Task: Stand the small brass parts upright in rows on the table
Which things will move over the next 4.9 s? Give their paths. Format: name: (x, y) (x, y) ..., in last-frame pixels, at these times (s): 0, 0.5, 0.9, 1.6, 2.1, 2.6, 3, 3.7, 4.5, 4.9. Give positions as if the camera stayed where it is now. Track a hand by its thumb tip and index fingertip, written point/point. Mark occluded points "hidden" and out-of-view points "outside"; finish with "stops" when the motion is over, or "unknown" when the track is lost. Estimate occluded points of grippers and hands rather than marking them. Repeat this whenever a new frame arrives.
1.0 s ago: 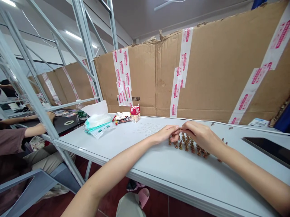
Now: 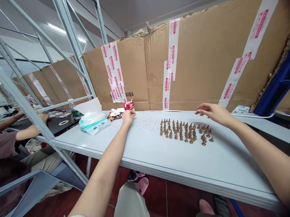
small brass part: (197, 113) (210, 125) (216, 125) (215, 136) (214, 135) hidden hidden hidden hidden hidden
small brass part: (211, 115) (211, 115) (211, 115) (211, 115) (211, 115) (211, 115) (203, 112) (223, 132) (219, 134) (214, 132)
left hand: (136, 115)/(135, 114) (131, 120)/(132, 118) (132, 118)/(132, 118) (133, 119)/(132, 119) (132, 117)/(131, 118) (132, 113)/(131, 115) (134, 112)/(134, 114) (135, 114)/(135, 116) stops
right hand: (197, 110)/(197, 112) (209, 124)/(212, 126) (216, 124)/(217, 125) (214, 132)/(218, 133) (215, 136)/(219, 137) (215, 117)/(210, 114) (208, 115)/(205, 117) (235, 139)/(231, 138) (223, 137)/(223, 139) (218, 133)/(217, 134)

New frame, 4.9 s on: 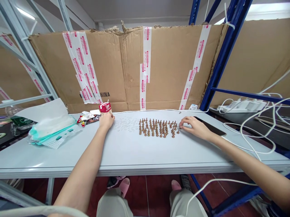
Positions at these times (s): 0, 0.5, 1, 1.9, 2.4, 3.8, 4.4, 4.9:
small brass part: (180, 127) (179, 128) (178, 128) (185, 127) (147, 114) (143, 114) (147, 111) (153, 109)
left hand: (114, 117)/(113, 118) (114, 117)/(113, 118) (114, 117)/(113, 118) (115, 114)/(114, 117) (146, 121)/(146, 112) (143, 117)/(141, 115) (148, 114)/(146, 112) (154, 112)/(151, 113)
right hand: (181, 127)/(181, 127) (180, 129)/(179, 130) (179, 130)/(179, 129) (187, 126)/(185, 126) (149, 114)/(150, 117) (144, 114)/(147, 120) (149, 110)/(152, 117) (154, 108)/(154, 115)

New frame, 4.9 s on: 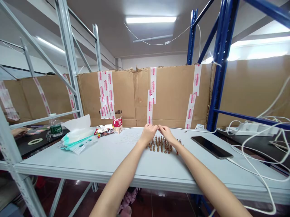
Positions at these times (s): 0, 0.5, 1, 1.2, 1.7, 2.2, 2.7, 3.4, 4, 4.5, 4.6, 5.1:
left hand: (158, 129)/(157, 130) (159, 128)/(157, 129) (158, 129)/(157, 127) (158, 130)/(157, 128) (159, 131)/(156, 129) (158, 130)/(156, 131) (158, 130)/(156, 130) (159, 129)/(157, 130) (153, 126)/(153, 128) (130, 128)/(129, 127) (129, 129)/(128, 129) (126, 133)/(127, 132)

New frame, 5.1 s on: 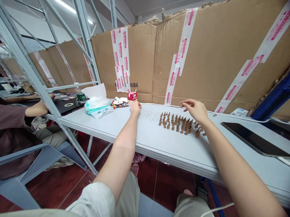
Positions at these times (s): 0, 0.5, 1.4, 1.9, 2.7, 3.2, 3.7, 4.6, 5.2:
small brass part: (182, 105) (188, 103) (210, 134) (214, 131) hidden hidden hidden hidden hidden
small brass part: (215, 115) (215, 115) (215, 115) (215, 115) (216, 111) (192, 113) (191, 114) (192, 115) (194, 115)
right hand: (184, 103)/(181, 104) (190, 102)/(188, 102) (213, 132)/(214, 133) (218, 129)/(218, 126) (217, 111)/(214, 111) (194, 113)/(191, 114) (193, 111)/(191, 115) (195, 111)/(195, 117) (197, 109)/(199, 117)

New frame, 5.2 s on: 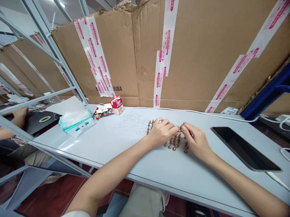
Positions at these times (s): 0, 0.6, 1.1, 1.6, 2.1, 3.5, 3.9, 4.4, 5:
left hand: (179, 131)/(175, 130) (179, 132)/(173, 129) (179, 131)/(176, 126) (178, 129)/(177, 130) (181, 131)/(177, 132) (184, 129)/(182, 135) (184, 130)/(180, 137) (181, 126)/(179, 135) (182, 130)/(181, 136)

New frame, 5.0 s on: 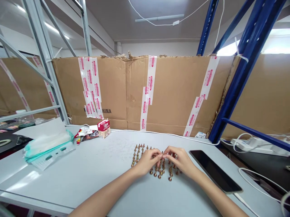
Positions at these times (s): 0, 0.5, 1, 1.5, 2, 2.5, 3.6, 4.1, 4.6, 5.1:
small brass part: (163, 156) (170, 149) (175, 160) (181, 170) (179, 172) (180, 174) stops
left hand: (164, 155)/(164, 161) (122, 131)/(121, 130) (108, 136)/(108, 133) (106, 138)/(105, 137) (106, 135)/(106, 134) (107, 132)/(108, 129) (111, 135)/(113, 132) (113, 139)/(112, 138) stops
right hand: (165, 154)/(165, 157) (172, 147)/(171, 147) (176, 158)/(178, 158) (179, 169)/(183, 169) (179, 169)/(182, 169) (181, 176)/(183, 174) (175, 168)/(175, 167) (191, 176)/(185, 170) (188, 178)/(184, 173) (179, 166)/(182, 167)

